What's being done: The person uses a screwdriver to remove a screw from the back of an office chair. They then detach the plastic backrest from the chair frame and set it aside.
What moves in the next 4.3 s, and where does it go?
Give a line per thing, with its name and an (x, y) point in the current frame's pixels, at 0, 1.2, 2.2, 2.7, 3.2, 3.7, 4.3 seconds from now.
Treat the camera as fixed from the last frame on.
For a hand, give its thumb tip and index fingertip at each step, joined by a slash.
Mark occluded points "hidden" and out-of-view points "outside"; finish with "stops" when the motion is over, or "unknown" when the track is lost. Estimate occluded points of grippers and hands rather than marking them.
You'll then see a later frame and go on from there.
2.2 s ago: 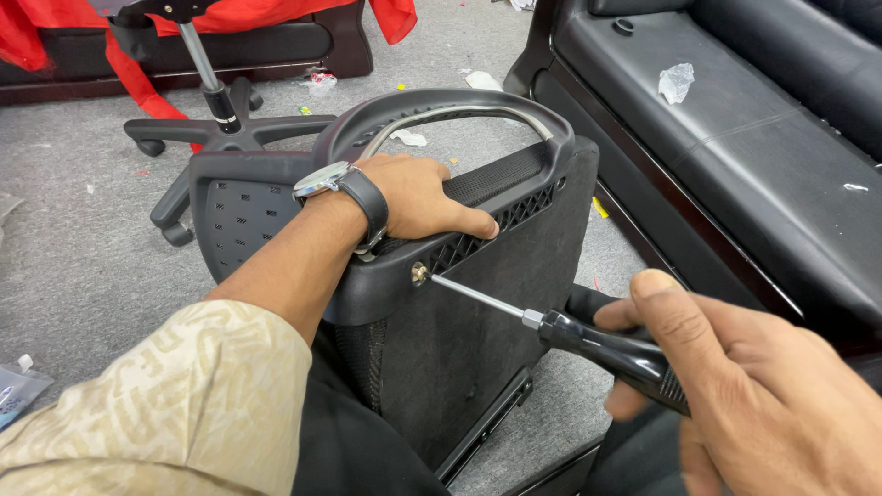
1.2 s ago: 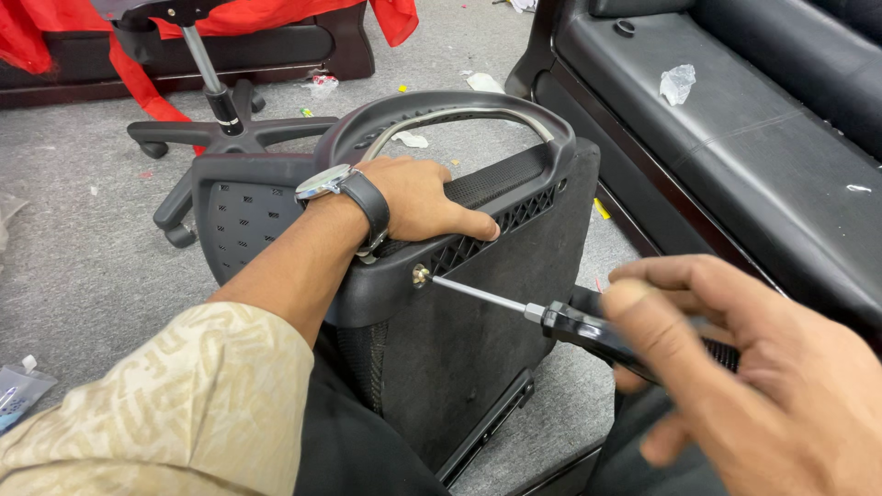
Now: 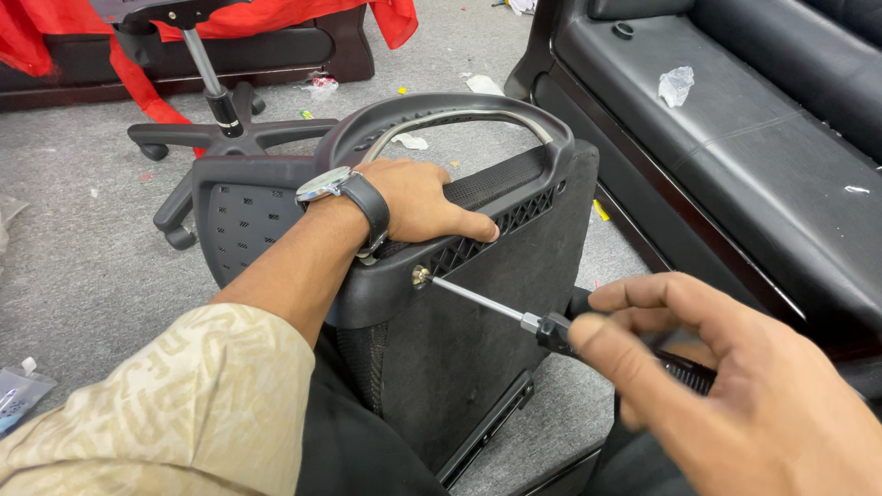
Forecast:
black-handled screwdriver: (554, 331) (552, 333) (554, 338) (537, 353) (553, 340) stops
left hand: (488, 239)/(436, 195) (473, 247)/(474, 177) (411, 299)/(418, 279) (416, 299)/(431, 273) (419, 303)/(416, 281) (426, 311)/(417, 279) (435, 315)/(410, 273)
right hand: (591, 360)/(616, 319) (579, 363)/(604, 323) (563, 361)/(595, 306) (553, 362)/(555, 333) (568, 366)/(591, 328) (568, 355)/(584, 313) (583, 363)/(594, 338)

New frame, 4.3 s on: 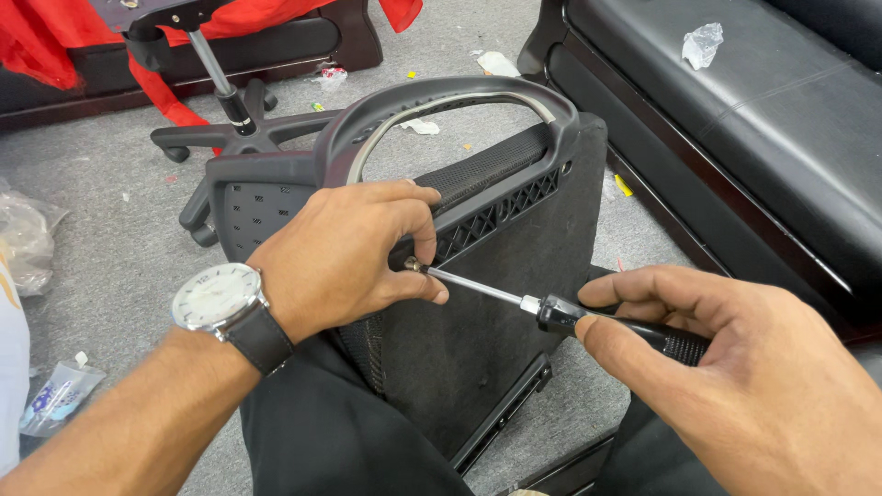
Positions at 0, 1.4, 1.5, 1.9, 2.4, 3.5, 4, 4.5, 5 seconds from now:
black-handled screwdriver: (561, 316) (572, 292) (560, 301) (567, 306) (646, 276) outside outside outside outside
metal screw: (416, 266) (421, 250) (421, 249) (503, 298) (595, 262) outside hidden hidden hidden
left hand: (438, 296)/(411, 256) (430, 216)/(414, 214) (423, 211)/(415, 206) (467, 278)/(467, 262) (573, 278)/(541, 262) outside outside outside outside
right hand: (591, 338)/(603, 313) (626, 308)/(579, 335) (598, 306)/(557, 326) (560, 322)/(523, 328) (605, 275)/(575, 278) outside outside outside outside

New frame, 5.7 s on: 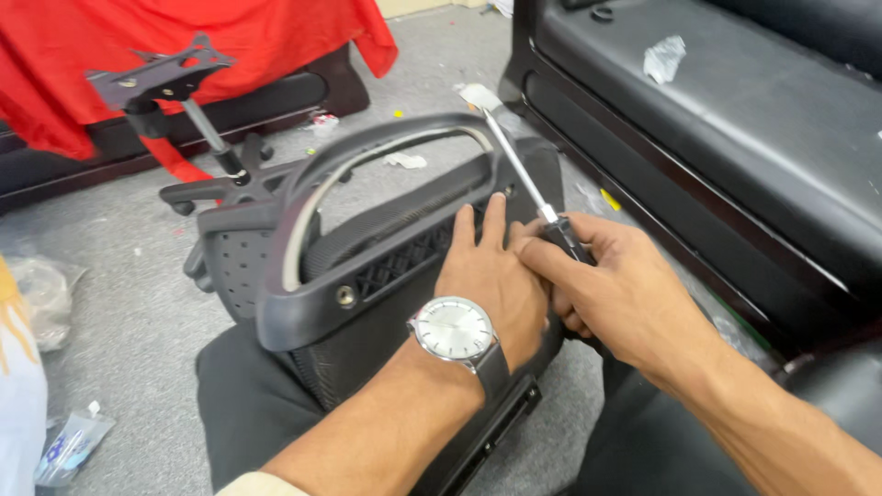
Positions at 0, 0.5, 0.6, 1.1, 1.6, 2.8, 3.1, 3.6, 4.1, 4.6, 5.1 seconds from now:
black-handled screwdriver: (561, 234) (465, 195) (456, 192) (598, 170) (560, 143) (561, 133) (561, 134) (561, 131) stops
black office chair seat with armrest and backrest: (407, 310) (489, 346) (491, 343) (474, 317) (475, 318) (477, 312) (478, 313) (475, 312) stops
left hand: (536, 302)/(549, 230) (482, 281)/(480, 223) (482, 288)/(479, 237) (433, 253)/(359, 199) (343, 235)/(338, 274) (359, 241)/(343, 260) (362, 242)/(341, 257) (361, 244)/(340, 258) (361, 244)/(339, 258) (359, 242)/(339, 258) (361, 241)/(330, 260)
right hand: (521, 239)/(521, 258) (436, 215)/(453, 244) (435, 219)/(440, 241) (555, 174)/(574, 197) (516, 159)/(543, 176) (523, 152)/(538, 169) (521, 152)/(535, 171) (524, 148)/(538, 165) stops

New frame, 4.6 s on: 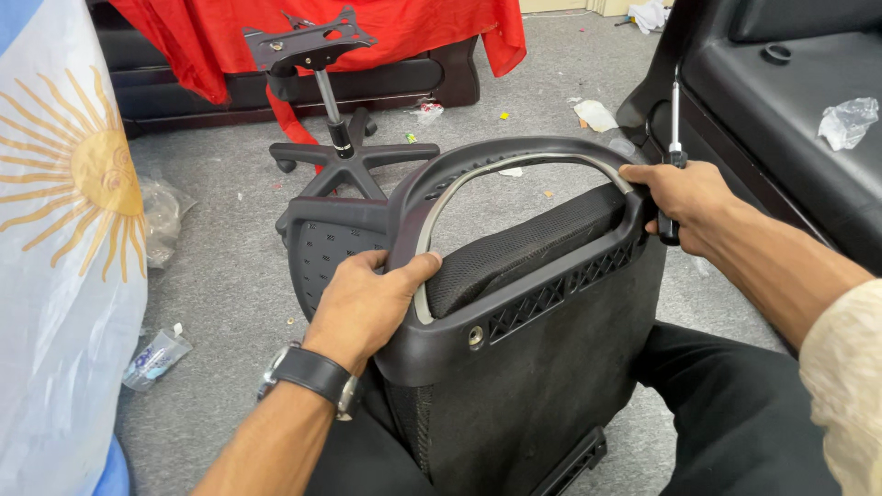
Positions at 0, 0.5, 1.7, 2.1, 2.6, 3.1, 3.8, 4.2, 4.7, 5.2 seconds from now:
left hand: (436, 258)/(403, 262) (437, 256)/(393, 262) (440, 255)/(410, 267) (435, 262)/(402, 277) (437, 256)/(425, 291) (432, 254)/(424, 299) (322, 280)/(364, 296) (348, 254)/(369, 299) (441, 221)/(427, 240) (378, 210)/(396, 257)
right hand: (627, 170)/(640, 191) (625, 169)/(635, 192) (629, 171)/(636, 193) (628, 169)/(635, 190) (627, 176)/(633, 197) (628, 173)/(636, 195) (634, 167)/(638, 187) (637, 159)/(646, 173) (635, 165)/(647, 173) (636, 165)/(637, 180)

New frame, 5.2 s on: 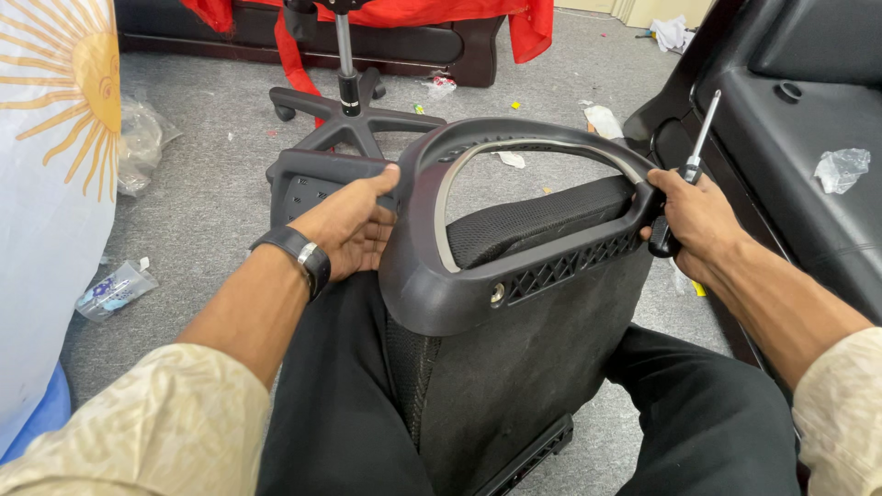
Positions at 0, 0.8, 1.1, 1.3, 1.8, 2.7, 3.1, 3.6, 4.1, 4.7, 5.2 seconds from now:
black-handled screwdriver: (690, 174) (692, 173) (689, 176) (688, 176) (685, 177) (696, 214) (715, 239) (655, 205) (681, 311) (650, 263) (584, 221)
black office chair seat with armrest and backrest: (496, 306) (498, 304) (493, 304) (493, 306) (491, 304) (494, 304) (508, 306) (524, 314) (536, 324) (538, 320) (509, 312)
left hand: (396, 167)/(402, 221) (399, 198)/(410, 206) (399, 190)/(403, 203) (399, 207)/(402, 209) (397, 207)/(403, 213) (503, 253)/(450, 194) (506, 290)/(455, 210) (524, 296)/(468, 201) (519, 289)/(522, 197) (516, 295)/(520, 203) (544, 260)/(498, 170)
right hand: (656, 171)/(653, 186) (659, 167)/(663, 180) (659, 169)/(663, 181) (656, 167)/(661, 180) (653, 168)/(660, 181) (664, 198)/(672, 208) (685, 220)/(684, 231) (608, 202)/(621, 199) (638, 300)/(645, 296) (610, 256)/(611, 257) (551, 214)/(548, 218)

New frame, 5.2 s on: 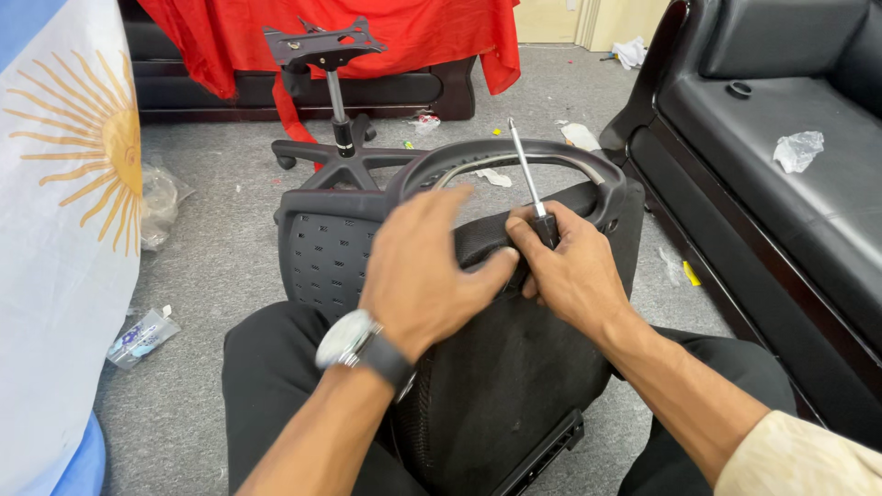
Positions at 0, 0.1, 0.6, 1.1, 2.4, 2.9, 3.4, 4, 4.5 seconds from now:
black-handled screwdriver: (544, 227) (547, 225) (546, 215) (551, 212) (554, 219) (651, 269) (696, 262) (577, 243) (575, 227)
black office chair seat with armrest and backrest: (489, 317) (490, 318) (474, 312) (452, 317) (475, 319) (551, 330) (535, 325) (513, 323) (489, 322)
left hand: (507, 263)/(458, 191) (481, 298)/(379, 215) (469, 315)/(367, 247) (440, 316)/(383, 258) (399, 302)/(374, 283) (543, 324)/(523, 222) (572, 313)/(525, 242) (557, 315)/(512, 241) (421, 280)/(366, 276)
right hand: (513, 224)/(514, 229) (512, 221)/(514, 225) (510, 211)/(516, 219) (510, 210)/(516, 216) (524, 212)/(527, 219) (624, 252)/(617, 252) (662, 251)/(664, 250) (559, 288)/(536, 228) (556, 281)/(538, 226)

